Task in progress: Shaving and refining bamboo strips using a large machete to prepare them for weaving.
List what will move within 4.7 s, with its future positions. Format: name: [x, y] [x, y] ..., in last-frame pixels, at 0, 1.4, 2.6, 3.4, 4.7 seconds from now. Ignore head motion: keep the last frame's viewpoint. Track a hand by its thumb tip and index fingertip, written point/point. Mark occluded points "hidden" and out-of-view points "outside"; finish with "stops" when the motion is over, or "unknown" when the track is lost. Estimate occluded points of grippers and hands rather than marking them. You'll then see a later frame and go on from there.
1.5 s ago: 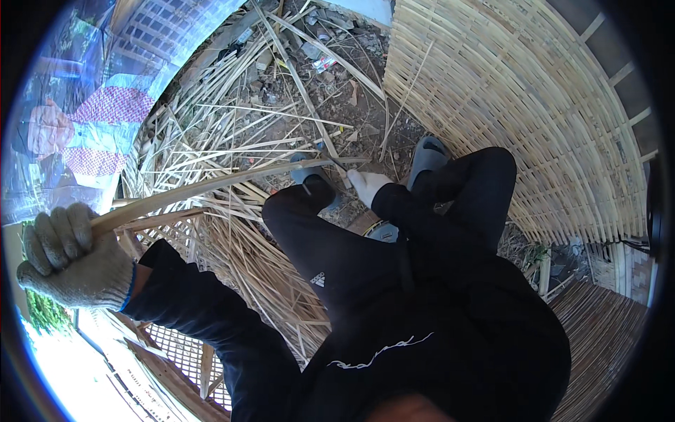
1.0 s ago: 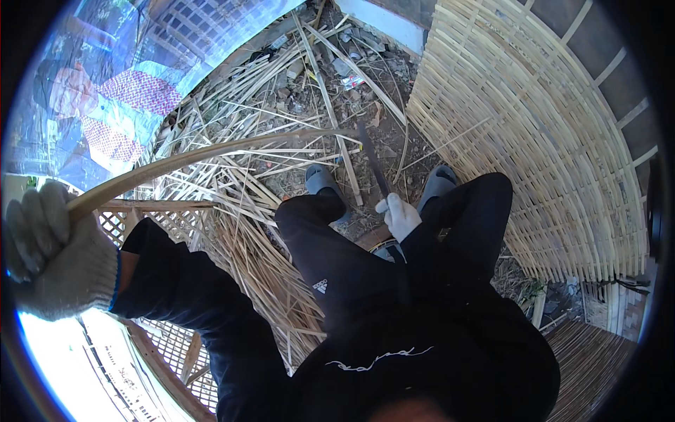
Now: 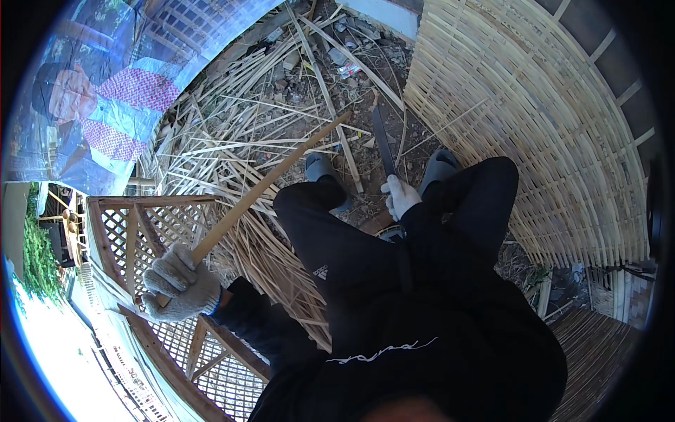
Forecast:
long bamboo strip: [256, 190] [209, 171] [192, 170] [207, 160] [209, 149]
large steel machete: [385, 151] [342, 116] [384, 148] [323, 107] [308, 102]
left hand: [143, 295]/[174, 297] [55, 214]/[86, 231] [53, 230]/[72, 170] [180, 177]/[230, 161] [190, 164]/[236, 147]
right hand: [393, 175]/[384, 193] [358, 163]/[364, 155] [389, 180]/[389, 178] [355, 170]/[358, 154] [342, 166]/[348, 155]

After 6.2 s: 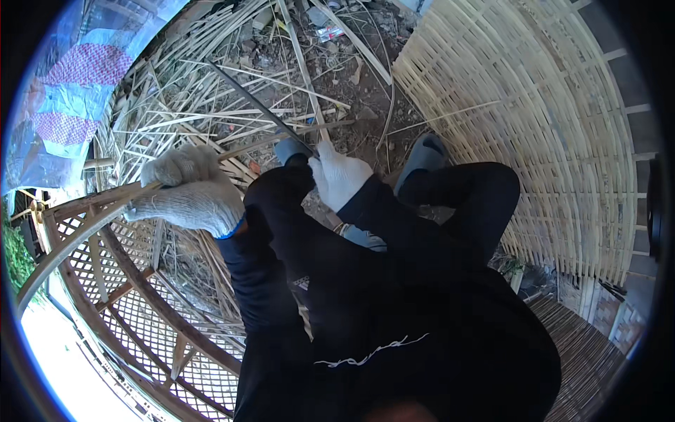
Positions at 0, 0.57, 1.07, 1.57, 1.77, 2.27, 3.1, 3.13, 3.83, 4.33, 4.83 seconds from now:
long bamboo strip: [156, 186] [213, 151] [243, 124] [162, 155] [104, 215] [93, 201] [118, 181] [114, 179] [77, 105] [88, 100] [114, 106]
large steel machete: [269, 114] [262, 153] [309, 139] [342, 130] [352, 128] [377, 146] [370, 172] [375, 167] [420, 156] [413, 158] [407, 161]
left hand: [129, 223]/[179, 180] [112, 223]/[161, 188] [93, 187]/[153, 168] unknown
right hand: [313, 165]/[323, 154] [316, 171]/[323, 167] [382, 158]/[385, 155] [356, 149]/[358, 146] [373, 161]/[375, 154] [378, 163]/[381, 173] [371, 183]/[374, 196] [377, 180]/[378, 193] [412, 188]/[416, 188] [407, 182]/[411, 187] [403, 182]/[405, 184]

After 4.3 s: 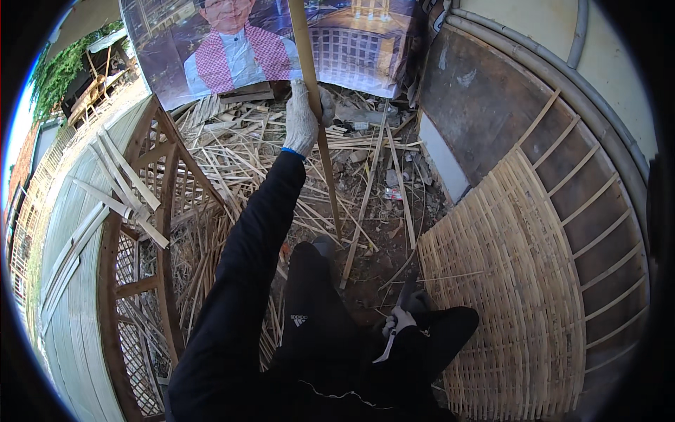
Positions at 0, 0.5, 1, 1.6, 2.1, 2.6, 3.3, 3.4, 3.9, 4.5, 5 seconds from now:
long bamboo strip: [316, 111] [315, 128] [321, 130] [329, 132] [347, 122] [348, 156] [364, 177] [364, 176] [359, 186] [336, 167] [371, 109]
large steel machete: [407, 290] [401, 292] [400, 293] [399, 291] [415, 262] [439, 124] [446, 113] [461, 114] [420, 112] [357, 84] [477, 209]
left hand: [293, 79]/[322, 103] [292, 84]/[319, 106] [302, 79]/[325, 103] [308, 78]/[333, 96] [333, 104]/[356, 128] [352, 163]/[353, 162] [354, 187]/[355, 169] [357, 189]/[355, 175] [351, 201]/[353, 192] [336, 180]/[338, 174] [378, 121]/[376, 122]
right hand: [395, 306]/[396, 311] [392, 306]/[392, 308] [391, 305]/[391, 308] [391, 302]/[391, 305] [407, 287]/[405, 288] [422, 207]/[431, 179] [415, 197]/[439, 154] [426, 191]/[446, 153] [403, 188]/[429, 155] [376, 152]/[392, 116] [448, 103]/[450, 75]

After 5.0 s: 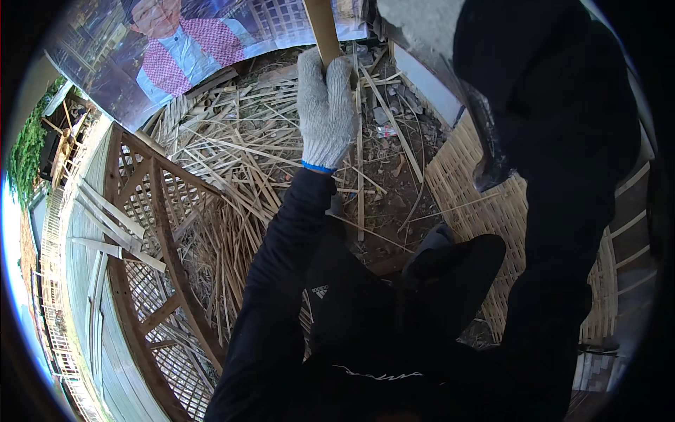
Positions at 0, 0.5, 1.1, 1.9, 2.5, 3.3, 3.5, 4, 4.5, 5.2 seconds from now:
long bamboo strip: [329, 51] [383, 45] [379, 69] [339, 85] [280, 72] [400, 184] [409, 211] [414, 208] [369, 189] [368, 191]
large steel machete: [485, 137] [552, 94] [390, 38] [407, 213] [405, 212] [446, 182] [450, 167] [449, 162] [450, 166] [479, 175]
left hand: [342, 61]/[340, 63] [393, 58]/[389, 61] [392, 92]/[391, 95] outside/[303, 5] outside [408, 195]/[399, 188] [419, 218]/[409, 211] [425, 218]/[425, 207] [432, 215]/[424, 211] [431, 208]/[417, 206]
right hand: [416, 17]/outside [462, 16]/[468, 15] [423, 82]/[419, 68] [406, 241]/[411, 232] [406, 240]/[412, 234] [429, 233]/[432, 215] [431, 242]/[440, 216] [427, 240]/[455, 210] [425, 236]/[447, 216] [426, 236]/[468, 222]

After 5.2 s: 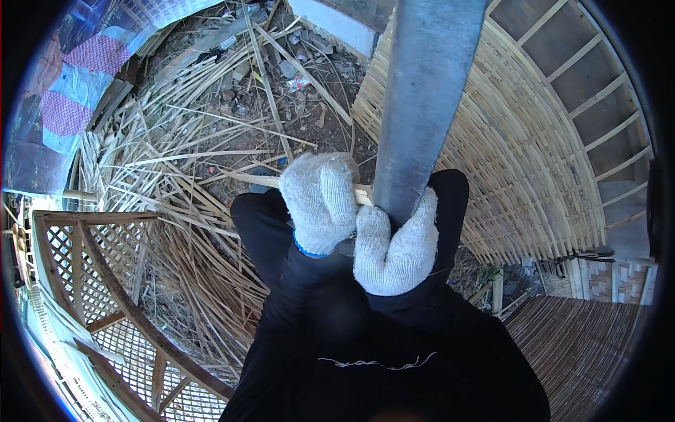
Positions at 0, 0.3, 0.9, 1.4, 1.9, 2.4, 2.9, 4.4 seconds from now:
long bamboo strip: [274, 181] [285, 175] [294, 163] [295, 164] [302, 151] [307, 151] [314, 153] [307, 135]
large steel machete: [418, 116] [445, 113] [432, 108] [433, 93] [452, 82] [436, 84] [426, 81] [435, 51]
left hand: [363, 177]/[345, 177] [377, 170]/[362, 170] [387, 162]/[373, 157] [387, 141]/[374, 154] [402, 140]/[382, 142] [399, 136]/[383, 143] [401, 135]/[392, 143] [395, 108]/[384, 124]
right hand: [367, 218]/[418, 181] [377, 207]/[429, 166] [391, 190]/[419, 161] [398, 170]/[430, 143] [416, 158]/[440, 121] [416, 159]/[441, 135] [421, 157]/[441, 133] [420, 123]/[443, 100]

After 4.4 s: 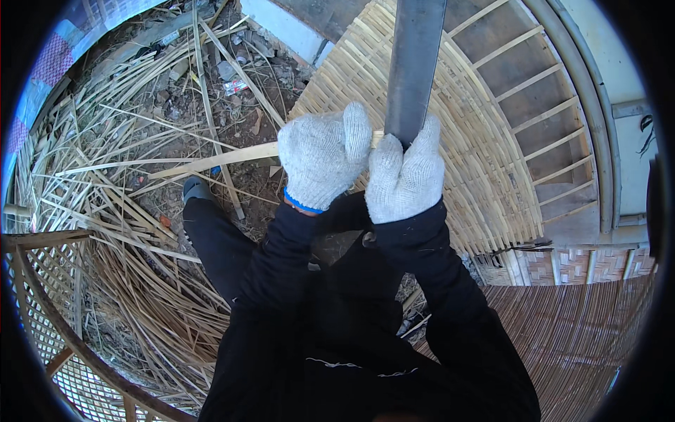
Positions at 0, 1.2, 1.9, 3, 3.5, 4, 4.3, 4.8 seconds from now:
long bamboo strip: [266, 150] [267, 152] [209, 132] [184, 190] [227, 91] outside outside outside
large steel machete: [411, 74] [391, 66] outside [420, 75] [410, 11] [385, 58] hidden hidden
left hand: [362, 125]/[347, 141] [364, 111]/[348, 132] [306, 49]/[290, 55] unknown
right hand: [389, 143]/[410, 121] [382, 130]/[400, 108] [305, 53]/[335, 41] unknown

